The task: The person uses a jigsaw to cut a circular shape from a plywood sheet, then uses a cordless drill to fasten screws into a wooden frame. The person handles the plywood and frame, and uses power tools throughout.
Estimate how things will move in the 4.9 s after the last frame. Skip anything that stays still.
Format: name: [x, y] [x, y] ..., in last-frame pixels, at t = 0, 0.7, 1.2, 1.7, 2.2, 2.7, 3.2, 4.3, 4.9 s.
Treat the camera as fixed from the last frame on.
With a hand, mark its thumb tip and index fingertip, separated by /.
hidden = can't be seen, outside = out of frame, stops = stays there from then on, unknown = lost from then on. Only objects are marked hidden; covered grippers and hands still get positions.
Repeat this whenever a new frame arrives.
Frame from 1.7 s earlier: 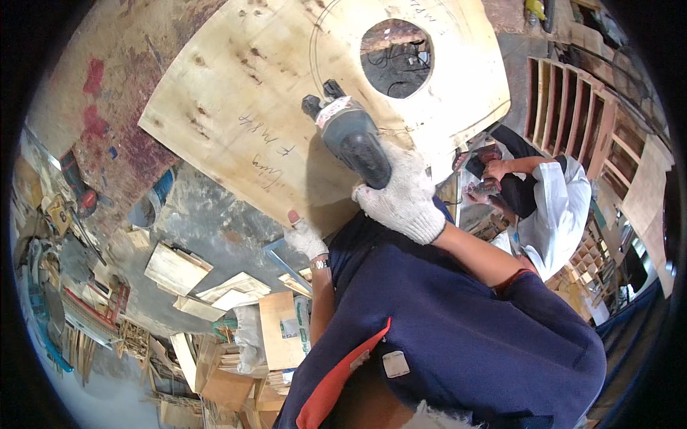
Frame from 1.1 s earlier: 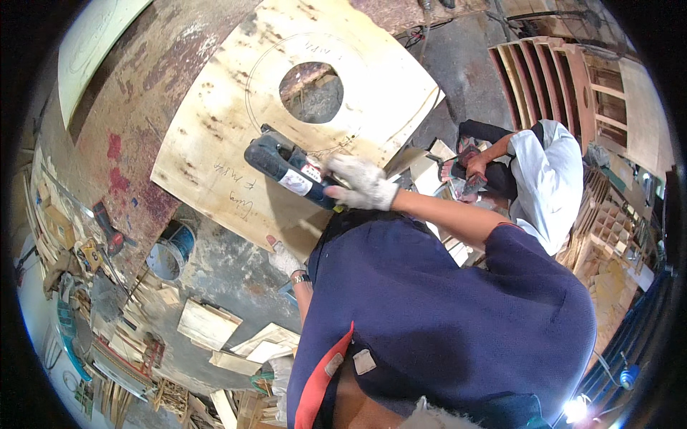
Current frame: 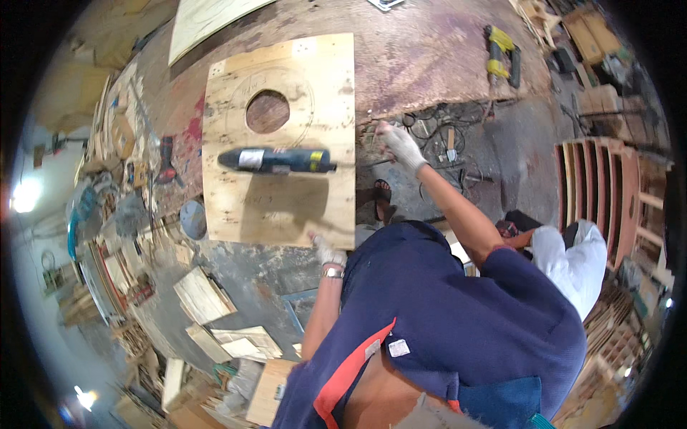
plywood sheet with a round hole: [274, 139] [303, 157] [288, 156] [316, 158] [315, 155] [316, 147] [313, 148] [314, 146] [316, 143]
dark blue corded jigsaw: [274, 161] [274, 161] [247, 167] [293, 158] [295, 160] [293, 162] [290, 164] [289, 168] [281, 171]
left hand: [308, 229]/[325, 222] [395, 181]/[414, 188] [230, 195]/[227, 206] [285, 196]/[288, 213] stops
right hand: [382, 123]/[376, 137] [417, 161]/[430, 146] [305, 144]/[297, 125] [357, 138]/[353, 134] [359, 146]/[351, 136] [356, 149]/[351, 137] [351, 152]/[347, 140] [348, 163]/[346, 151] [336, 168]/[338, 157]

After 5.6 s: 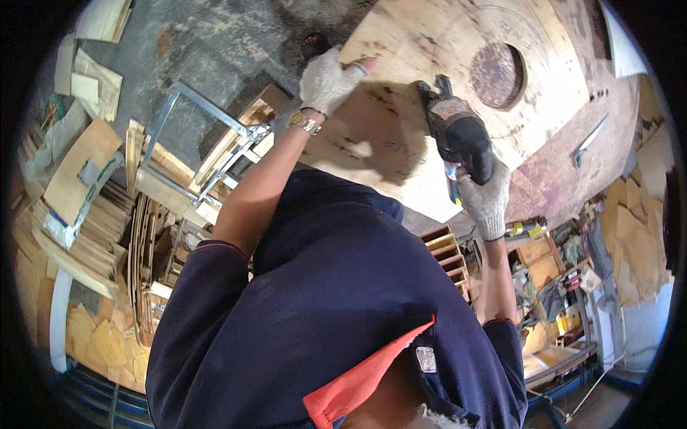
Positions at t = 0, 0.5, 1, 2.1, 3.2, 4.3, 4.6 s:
plywood sheet with a round hole: [456, 84] [447, 91] [445, 90] [446, 87] [447, 83] [440, 77] [440, 74]
dark blue corded jigsaw: [459, 134] [448, 138] [444, 137] [440, 132] [436, 123] [422, 112] [421, 108]
left hand: [378, 65]/[350, 57] [368, 78]/[346, 70] [364, 80]/[338, 70] [362, 80]/[340, 76] [358, 83]/[341, 74] stops
right hand: [459, 163]/[470, 157] [454, 179]/[459, 166] [447, 177]/[454, 166] [443, 166]/[449, 153] [436, 155]/[440, 144] [422, 138]/[429, 129] [421, 134]/[428, 126]

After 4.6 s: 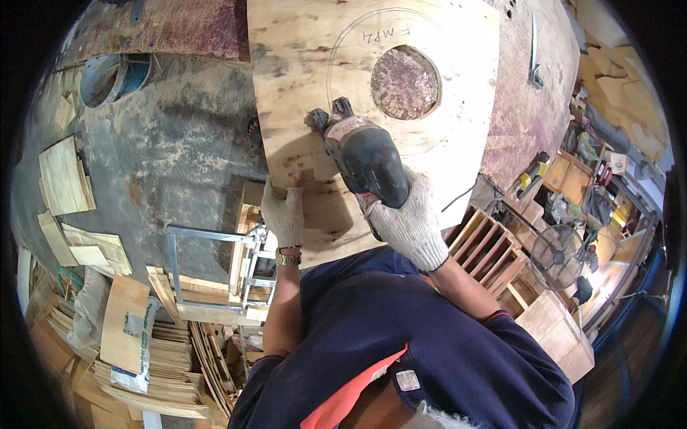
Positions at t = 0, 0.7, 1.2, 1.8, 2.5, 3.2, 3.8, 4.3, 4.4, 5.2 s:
plywood sheet with a round hole: [363, 109] [349, 113] [364, 114] [421, 79] [419, 94] [424, 106] [425, 105] [427, 110] stops
dark blue corded jigsaw: [365, 156] [329, 149] [329, 149] [329, 149] [422, 139] [422, 157] [416, 158] [412, 158] [411, 159] [398, 159]
left hand: [300, 173]/[284, 172] [259, 150]/[255, 151] [255, 155]/[248, 157] [402, 161]/[396, 158] [245, 72]/[209, 73] [256, 100]/[239, 110] [256, 100]/[239, 113] [259, 101]/[241, 121] [261, 104]/[242, 128] [262, 108]/[238, 123]
right hand: [369, 197]/[373, 181] [405, 191]/[402, 187] [412, 201]/[403, 207] [452, 208]/[462, 200] [449, 168]/[448, 149] [449, 186]/[445, 170] [442, 189]/[438, 173] [436, 188]/[432, 177] [435, 189]/[431, 177] [422, 194]/[419, 180]

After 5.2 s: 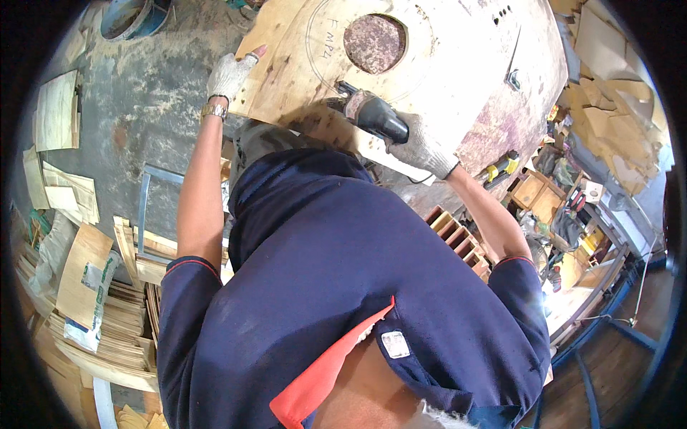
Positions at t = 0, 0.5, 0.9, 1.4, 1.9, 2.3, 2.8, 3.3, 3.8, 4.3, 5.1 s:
plywood sheet with a round hole: [403, 82] [403, 82] [403, 82] [404, 80] [408, 80] [404, 80] [399, 85] [395, 87] [394, 89] stops
dark blue corded jigsaw: [372, 114] [370, 116] [366, 113] [363, 109] [358, 107] [355, 113] [346, 123] [339, 127] [334, 131] [329, 133] [325, 125]
left hand: [266, 52]/[240, 66] [264, 59]/[241, 84] [265, 59]/[243, 84] [266, 61]/[243, 83] [266, 60]/[243, 83] [265, 67]/[241, 91] [261, 77]/[242, 93] [262, 81]/[242, 95] [261, 85]/[235, 104] stops
right hand: [389, 140]/[388, 130] [385, 143]/[384, 134] [380, 141]/[380, 133] [372, 138]/[373, 127] [365, 136]/[367, 123] [359, 140]/[363, 127] [347, 151]/[351, 139] [337, 147]/[343, 133] [327, 148]/[337, 135] [319, 144]/[333, 131] [314, 135]/[327, 122]

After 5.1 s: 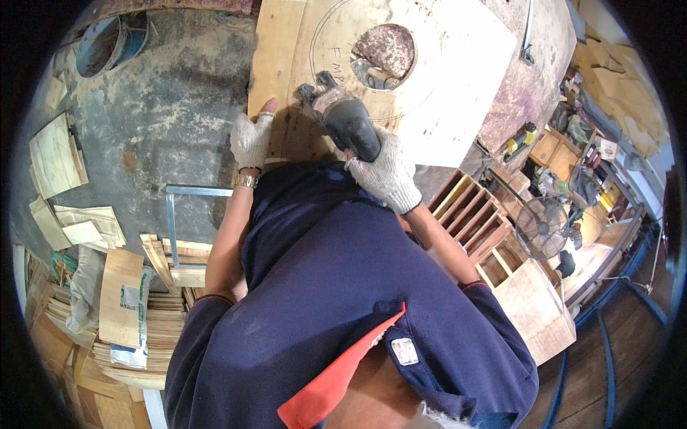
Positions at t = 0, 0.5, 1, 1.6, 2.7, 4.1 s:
plywood sheet with a round hole: [413, 88] [411, 88] [401, 88] [409, 11] [410, 84] [431, 77]
dark blue corded jigsaw: [346, 120] [342, 116] [331, 110] [398, 126] [431, 132] [423, 133]
left hand: [277, 102]/[255, 121] [275, 103]/[252, 123] [268, 103]/[250, 113] [344, 143]/[337, 136] [292, 37]/[261, 46] [294, 38]/[260, 50]
right hand: [349, 153]/[358, 135] [340, 151]/[350, 132] [327, 145]/[342, 127] [404, 155]/[407, 136] [455, 155]/[449, 136] [442, 159]/[439, 140]

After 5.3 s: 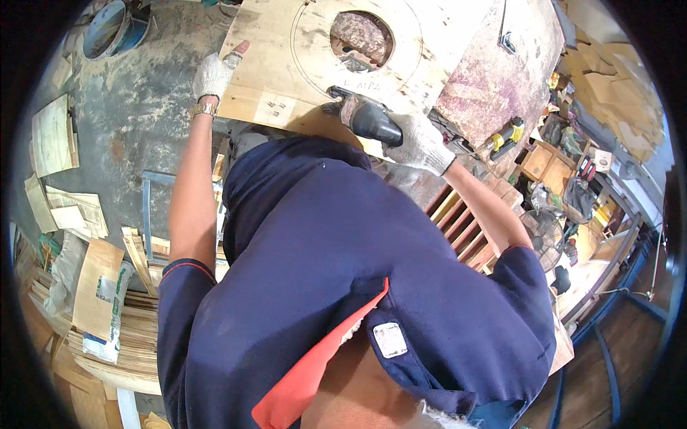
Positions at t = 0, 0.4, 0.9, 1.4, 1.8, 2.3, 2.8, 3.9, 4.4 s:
dark blue corded jigsaw: [368, 119] [364, 113] [357, 109] [350, 107] [347, 104] [342, 102] [338, 99] [325, 93] [321, 90]
right hand: [388, 145]/[390, 130] [379, 144]/[381, 123] [372, 140]/[375, 120] [361, 138]/[370, 123] [356, 135]/[362, 118] [350, 131]/[355, 115] [345, 128]/[350, 115] [326, 125]/[332, 113] [320, 122]/[328, 109]

